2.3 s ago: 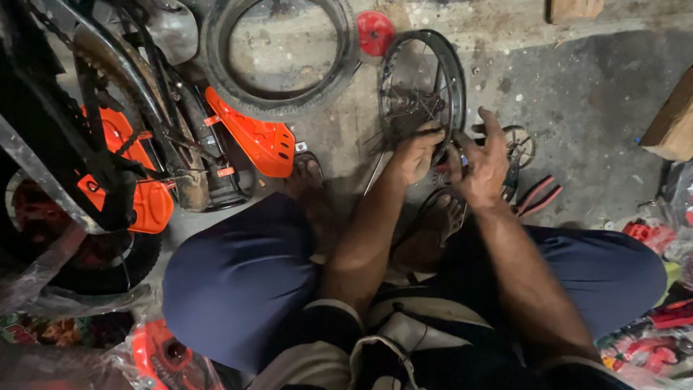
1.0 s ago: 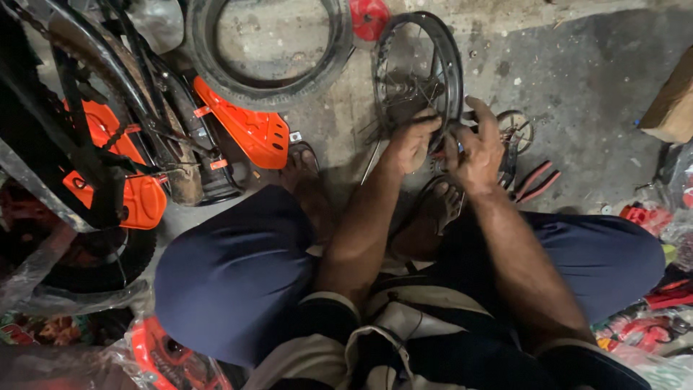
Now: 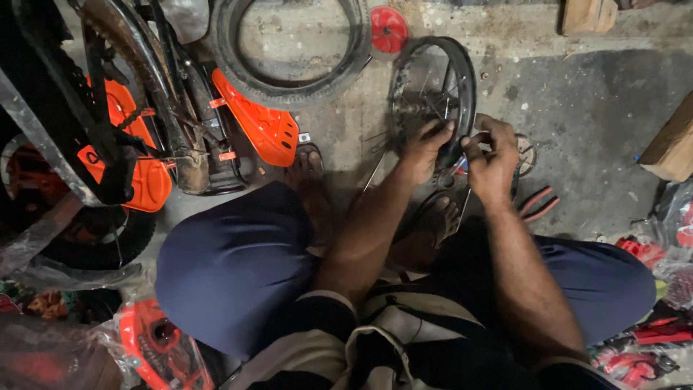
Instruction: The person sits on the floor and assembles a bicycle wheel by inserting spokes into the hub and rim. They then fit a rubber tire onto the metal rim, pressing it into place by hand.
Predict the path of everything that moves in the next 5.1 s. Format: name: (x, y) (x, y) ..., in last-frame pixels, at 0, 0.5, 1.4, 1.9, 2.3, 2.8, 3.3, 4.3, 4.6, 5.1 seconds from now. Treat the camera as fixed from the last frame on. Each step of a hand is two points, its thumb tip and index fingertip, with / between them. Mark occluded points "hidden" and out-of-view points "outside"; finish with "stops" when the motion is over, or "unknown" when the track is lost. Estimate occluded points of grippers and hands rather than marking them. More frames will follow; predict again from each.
black spoked bicycle wheel rim: (433, 105) (432, 107) (433, 101) (433, 103) (430, 99) (434, 113) (440, 110) (435, 106) (429, 102) (447, 101)
left hand: (450, 128)/(457, 128) (442, 135)/(448, 127) (446, 131)/(454, 125) (446, 133)/(451, 129) (417, 120)/(411, 127) (421, 135)/(415, 129) (416, 136)/(411, 129) (432, 151)/(434, 147) (433, 145)/(436, 141) (454, 141)/(454, 142)
right hand: (468, 141)/(478, 120) (468, 141)/(479, 118) (466, 141)/(476, 118) (466, 140)/(477, 118) (439, 152)/(474, 109) (442, 147)/(471, 107) (454, 142)/(481, 101) (494, 93)/(505, 77) (498, 147)/(504, 141) (485, 151)/(493, 151)

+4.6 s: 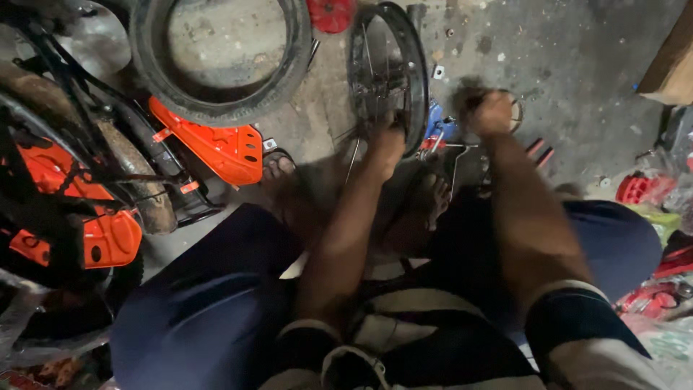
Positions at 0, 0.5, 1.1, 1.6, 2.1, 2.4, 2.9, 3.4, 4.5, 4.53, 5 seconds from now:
black spoked bicycle wheel rim: (389, 79) (405, 78) (401, 79) (398, 76) (404, 78) (403, 80) (394, 84) stops
left hand: (403, 124)/(406, 119) (421, 121)/(423, 121) (422, 115)/(422, 112) (422, 107)/(424, 105) (425, 109)/(426, 106) (426, 111)/(429, 110) (425, 109)/(429, 110) stops
right hand: (475, 109)/(479, 100) (462, 114)/(471, 112) (486, 91)/(489, 86) (447, 125)/(458, 121) (449, 126)/(460, 123) (446, 127)/(456, 120) (435, 134)/(439, 119) stops

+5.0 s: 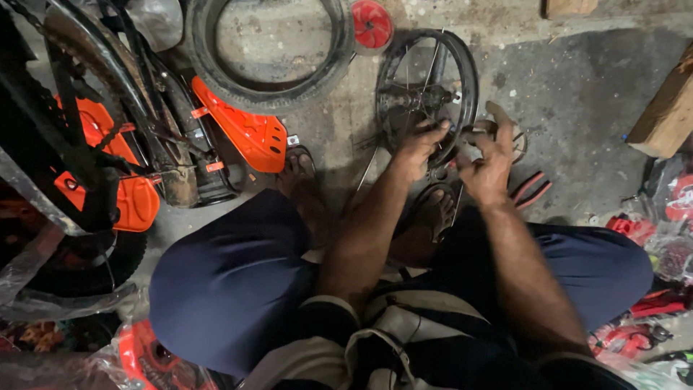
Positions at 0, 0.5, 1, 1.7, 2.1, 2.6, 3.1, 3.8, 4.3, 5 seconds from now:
left hand: (446, 123)/(448, 122) (448, 125)/(452, 124) (447, 122)/(450, 121) (443, 125)/(447, 123) (437, 121)/(445, 125) (438, 134)/(448, 133) (443, 129)/(450, 128) (443, 124)/(449, 125) (445, 118)/(450, 122) (445, 119)/(448, 118)
right hand: (460, 146)/(465, 133) (463, 148)/(468, 131) (460, 145)/(465, 129) (459, 145)/(467, 133) (458, 139)/(473, 126) (452, 106)/(470, 86) (465, 80)/(486, 63) (474, 137)/(483, 138) (474, 132)/(487, 126) (464, 135)/(466, 129)

